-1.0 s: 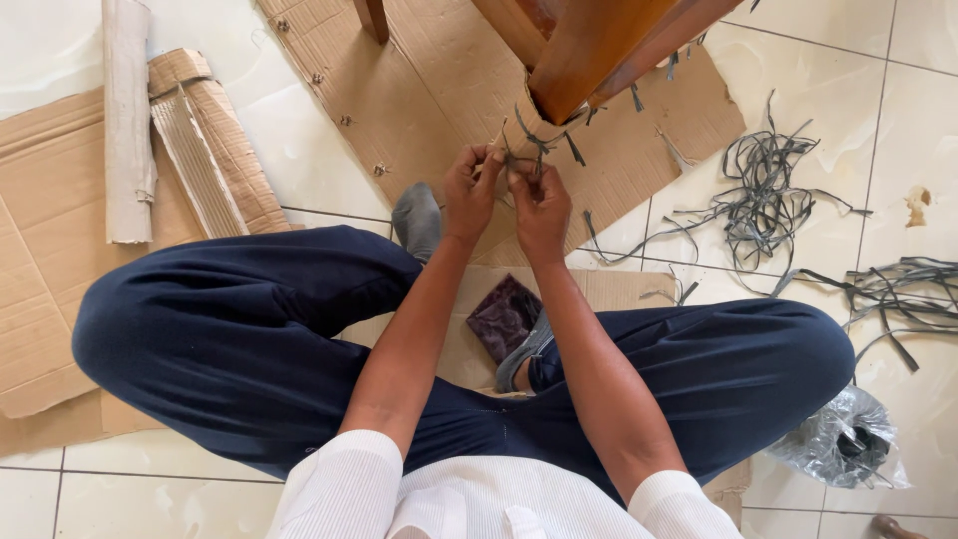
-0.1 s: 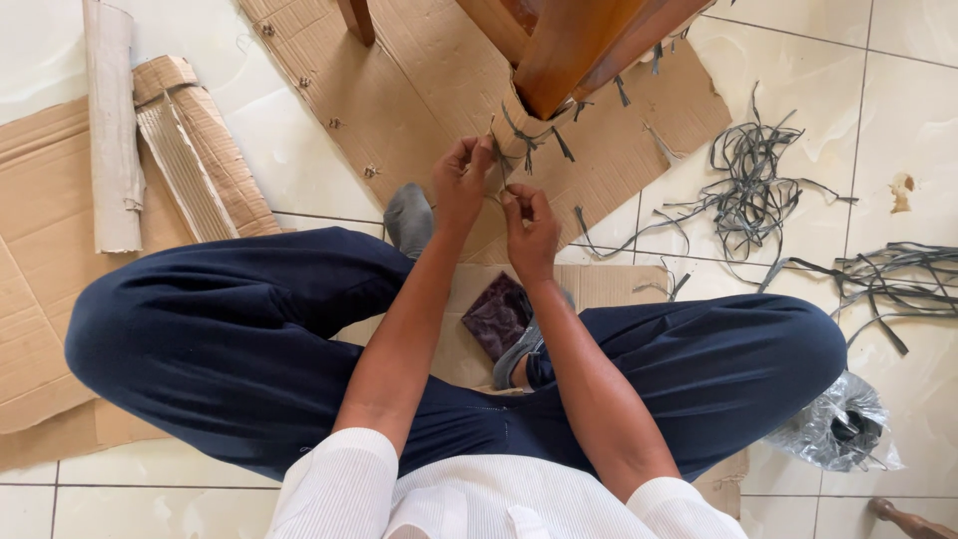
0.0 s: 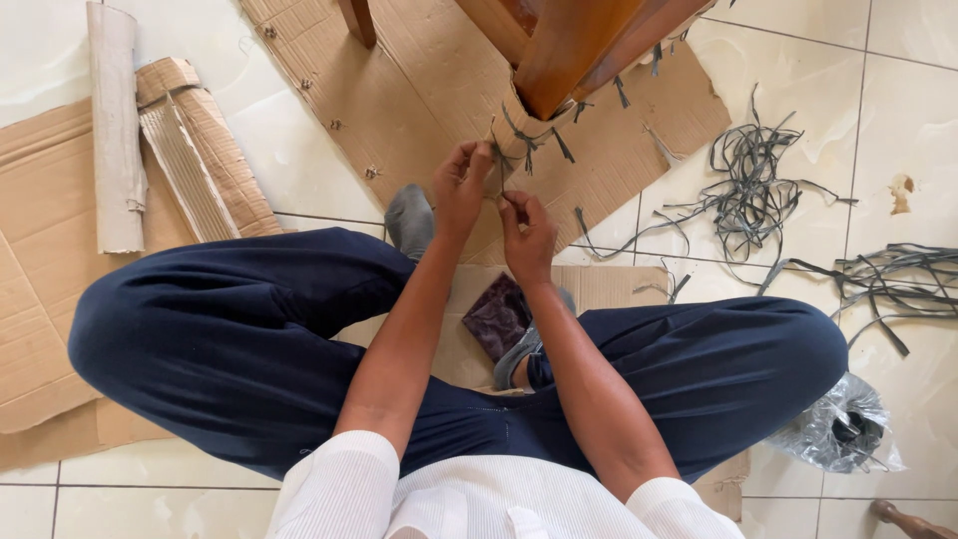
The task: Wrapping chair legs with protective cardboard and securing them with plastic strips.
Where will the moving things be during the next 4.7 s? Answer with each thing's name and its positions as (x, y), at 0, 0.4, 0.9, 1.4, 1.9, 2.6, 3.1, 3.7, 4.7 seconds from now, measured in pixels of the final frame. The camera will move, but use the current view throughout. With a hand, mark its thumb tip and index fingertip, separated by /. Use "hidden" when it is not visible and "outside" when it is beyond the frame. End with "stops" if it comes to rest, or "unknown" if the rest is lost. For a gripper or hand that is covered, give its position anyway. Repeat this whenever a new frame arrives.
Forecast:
dark gray plastic strip: (615, 252) (615, 252) (615, 252) (615, 252) (604, 253) (584, 243) (518, 245) (568, 152) (529, 186)
thin plastic strand: (501, 177) (493, 199) (510, 202) (462, 199) (436, 213) stops
left hand: (486, 149)/(491, 151) (498, 163)/(483, 159) (507, 195)/(497, 202) (550, 251)/(543, 255) (560, 260)/(552, 261) (550, 218)/(555, 225) (479, 208)/(488, 214) (476, 113)/(472, 105) (475, 189)/(478, 193)
right hand: (504, 201)/(507, 196) (502, 211)/(505, 206) (518, 226)/(521, 223) (546, 273)/(553, 263) (585, 268)/(590, 249) (565, 243)/(572, 236) (530, 245)/(530, 254) (590, 139)/(586, 143) (535, 199)/(526, 203)

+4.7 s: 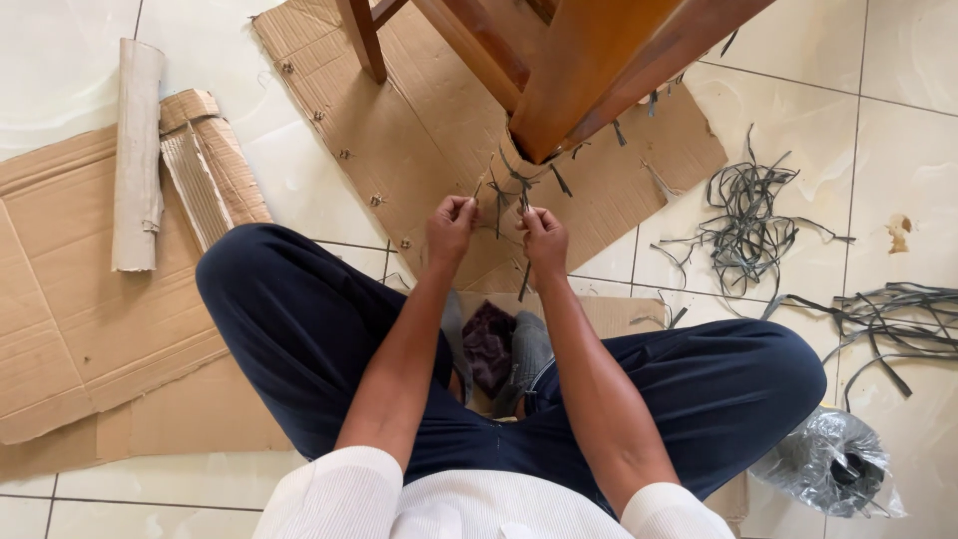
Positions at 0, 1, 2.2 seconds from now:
dark gray plastic strip: (522, 198) (521, 197) (504, 209)
left hand: (472, 201)/(475, 205) (488, 222)/(487, 227) (493, 227)/(495, 227)
right hand: (528, 210)/(520, 213) (531, 220)/(524, 232) (506, 232)/(510, 229)

